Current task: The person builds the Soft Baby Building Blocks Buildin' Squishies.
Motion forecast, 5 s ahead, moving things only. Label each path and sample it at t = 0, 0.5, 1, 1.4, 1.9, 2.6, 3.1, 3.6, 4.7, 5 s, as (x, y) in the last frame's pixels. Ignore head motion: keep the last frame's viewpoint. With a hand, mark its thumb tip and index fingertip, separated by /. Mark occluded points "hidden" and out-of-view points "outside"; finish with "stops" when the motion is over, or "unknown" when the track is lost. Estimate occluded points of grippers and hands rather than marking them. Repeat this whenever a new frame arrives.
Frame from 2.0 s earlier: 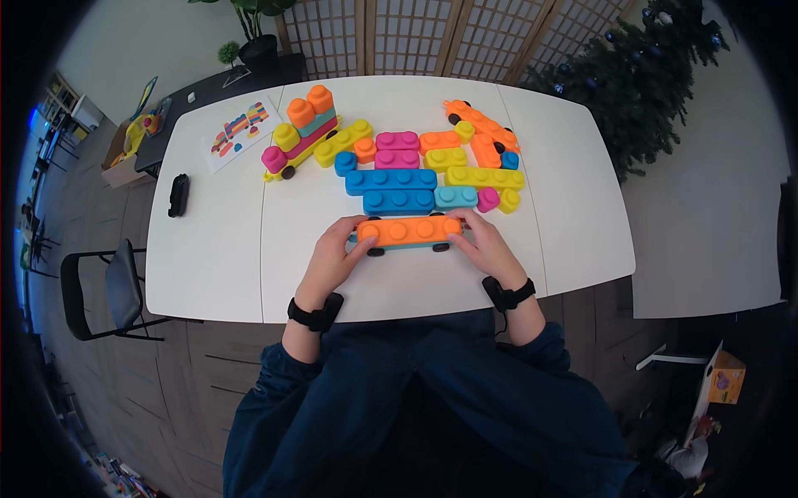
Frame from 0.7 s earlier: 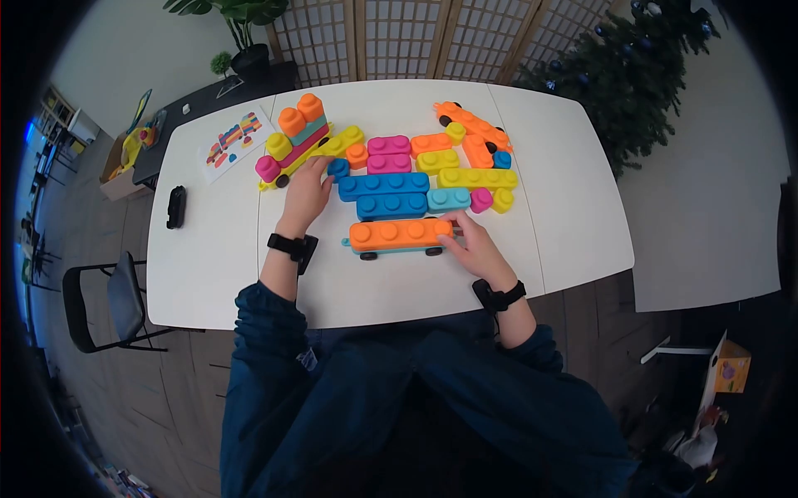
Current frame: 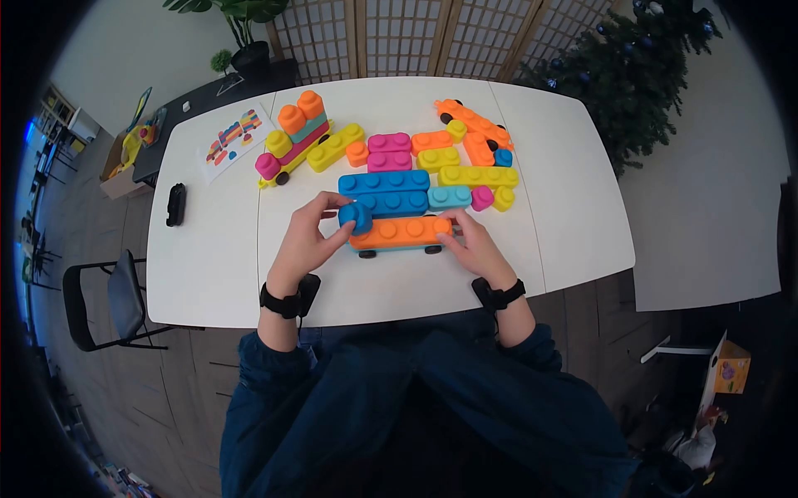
yellow three-stud block: (335, 147) (335, 147) (335, 147) (335, 147) (335, 145) (349, 149) (406, 215) (411, 225) stops
left hand: (351, 219)/(347, 199) (360, 231)/(357, 212) (367, 245)/(363, 213) (367, 249)/(365, 212) (326, 161)/(316, 146) (324, 161)/(320, 142) (375, 225)/(375, 195) (358, 239)/(358, 213) unknown
right hand: (439, 233)/(443, 214) (439, 233)/(442, 215) (437, 232)/(440, 214) (437, 233)/(440, 213) (437, 232)/(440, 213) (435, 234)/(439, 202) (427, 229)/(430, 190) (429, 237)/(428, 207) stops

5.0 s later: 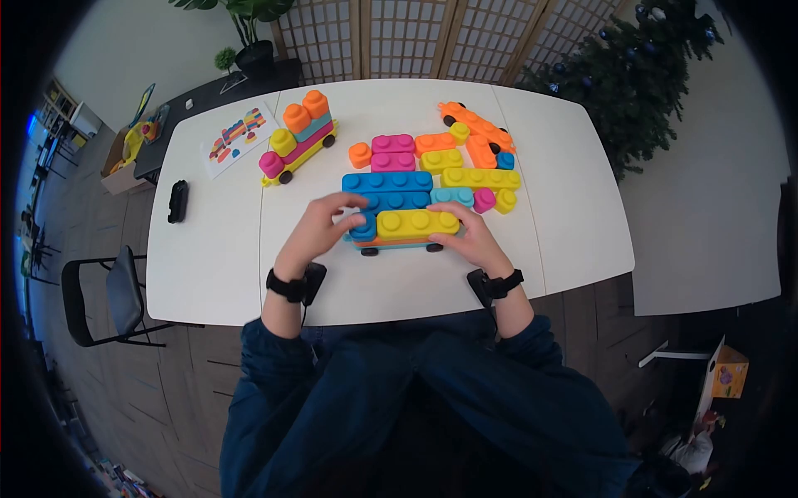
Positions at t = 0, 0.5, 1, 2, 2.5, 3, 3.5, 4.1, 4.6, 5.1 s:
pink two-stud block: (393, 162) (395, 161) (379, 164) (376, 220) stops
pink two-stud block: (393, 143) (393, 143) (393, 143) (393, 143) (393, 143) (393, 143) (390, 144) (437, 190) (433, 215) (431, 217)
left hand: (362, 217)/(364, 200) (384, 162)/(383, 147) (369, 167)/(362, 149) (369, 224)/(362, 202) (380, 229)/(372, 203) stops

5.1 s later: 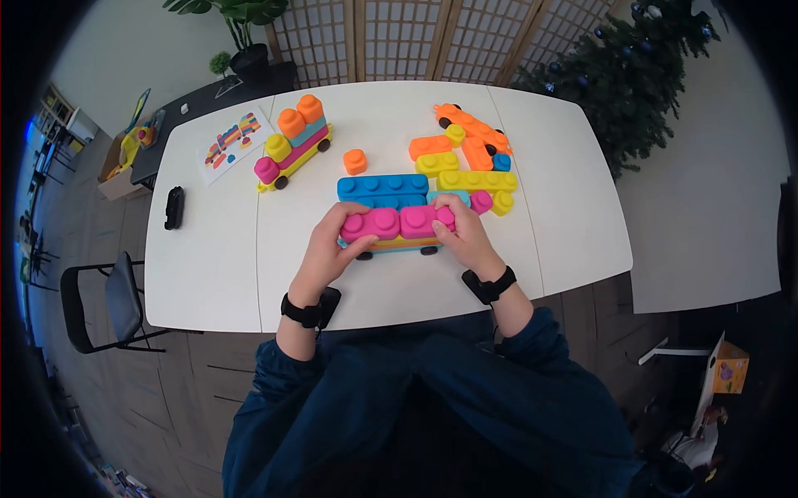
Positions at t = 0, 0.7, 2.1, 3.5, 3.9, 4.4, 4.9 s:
blue four-stud block: (383, 186) (382, 185) (397, 215) stops
orange one-stud block: (355, 162) (355, 162) (355, 162) (355, 162) (355, 162) (340, 209) (348, 213)
left hand: (376, 235)/(364, 208) (342, 191)/(347, 167) (357, 235)/(352, 199) (355, 168)/(353, 143) (357, 165)/(355, 143) (339, 220)/(343, 184) (350, 231)/(352, 190)

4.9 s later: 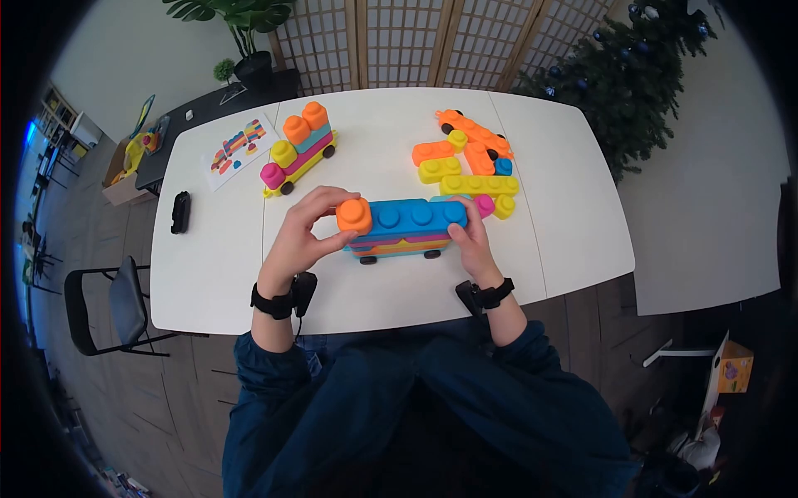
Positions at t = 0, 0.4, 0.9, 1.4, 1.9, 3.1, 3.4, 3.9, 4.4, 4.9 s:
teal wheeled base with long orange block: (400, 253) (399, 253) (400, 202) (394, 123) (384, 133) stops
blue one-stud block: hidden hidden (353, 189) (360, 114) (354, 122) stops
yellow three-stud block: (413, 245) (411, 245) (417, 190) (407, 113) (396, 122) stops
pink two-stud block: (375, 240) (375, 240) (377, 179) (374, 105) (365, 112) stops
pink two-stud block: (428, 237) (429, 237) (439, 181) (420, 105) (409, 112) stops
blue four-stud block: (405, 217) (403, 216) (412, 153) (398, 85) (388, 95) stops
orange one-stud block: (354, 217) (353, 216) (349, 137) (355, 76) (350, 83) stops
orange wheeled base: (476, 133) (476, 133) (476, 133) (476, 133) (476, 133) (468, 124) (483, 114) (443, 187) (397, 242) (404, 236)
left hand: (356, 235)/(357, 195) (356, 240)/(348, 198) (351, 173)/(336, 115) (354, 95)/(357, 50) (350, 102)/(352, 61) (358, 201)/(353, 179) (343, 209)/(337, 189) (349, 236)/(338, 200) (374, 262)/(374, 226) (374, 252)/(368, 224)
right hand: (448, 221)/(447, 196) (436, 251)/(437, 214) (443, 202)/(448, 170) (424, 123)/(424, 98) (417, 135)/(416, 110) (477, 138)/(481, 122) (496, 131)/(499, 113) (471, 204)/(469, 171) (423, 249)/(411, 226) (441, 239)/(441, 221)

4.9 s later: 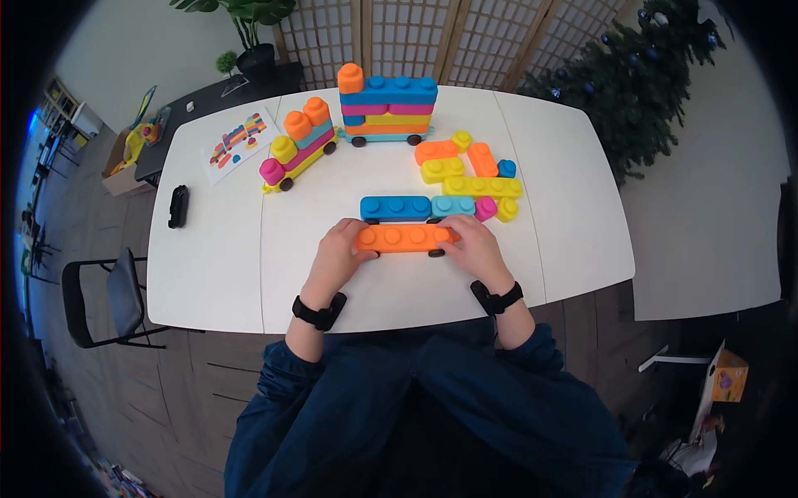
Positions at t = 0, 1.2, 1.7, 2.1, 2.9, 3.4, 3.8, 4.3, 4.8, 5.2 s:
blue three-stud block: (395, 208) (391, 208) (394, 233) (394, 232) (394, 230) (393, 228) stops
yellow one-stud block: (506, 209) (506, 209) (506, 209) (506, 209) (506, 209) (507, 208) (463, 213) (439, 225) stops
left hand: (373, 253)/(368, 224) (367, 218)/(369, 196) (372, 238)/(376, 220) (372, 237)/(376, 219) (377, 242)/(379, 215) unknown
right hand: (441, 242)/(442, 223) (442, 239)/(445, 225) (441, 239)/(443, 224) (441, 239)/(442, 224) (444, 235)/(445, 218) (500, 214)/(513, 195) (463, 224)/(470, 196) (439, 237)/(437, 209) stops

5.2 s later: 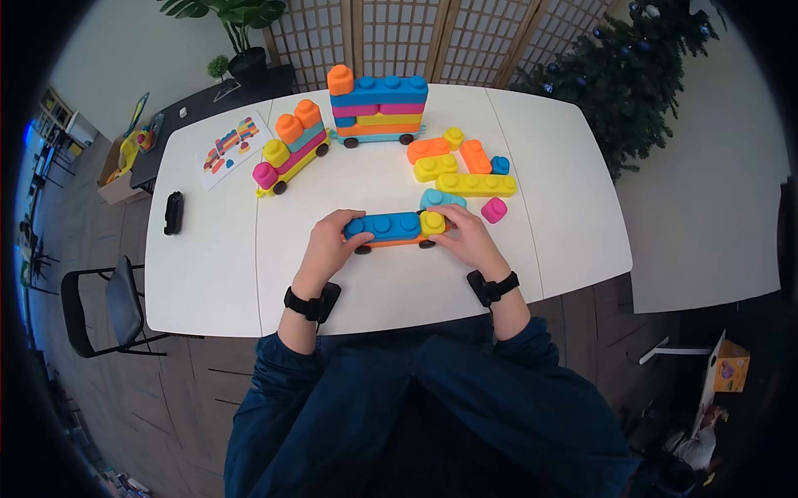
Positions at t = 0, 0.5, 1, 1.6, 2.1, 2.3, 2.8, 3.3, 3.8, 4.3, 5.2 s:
orange two-stud block: (475, 157) (474, 156) (476, 153) (369, 222) stops
orange two-stud block: (428, 149) (428, 149) (428, 149) (428, 149) (428, 149) (428, 149) (428, 149) (427, 150) (427, 142) (425, 188) (426, 213)
right hand: (432, 236)/(430, 207) (478, 165)/(492, 158) (482, 160)/(492, 156) (386, 224)/(387, 202) (381, 227)/(382, 209) (380, 227)/(382, 210) (379, 229)/(379, 208) (438, 153)/(442, 142) (439, 142)/(444, 133) (439, 185)/(447, 175) (435, 212)/(439, 196)

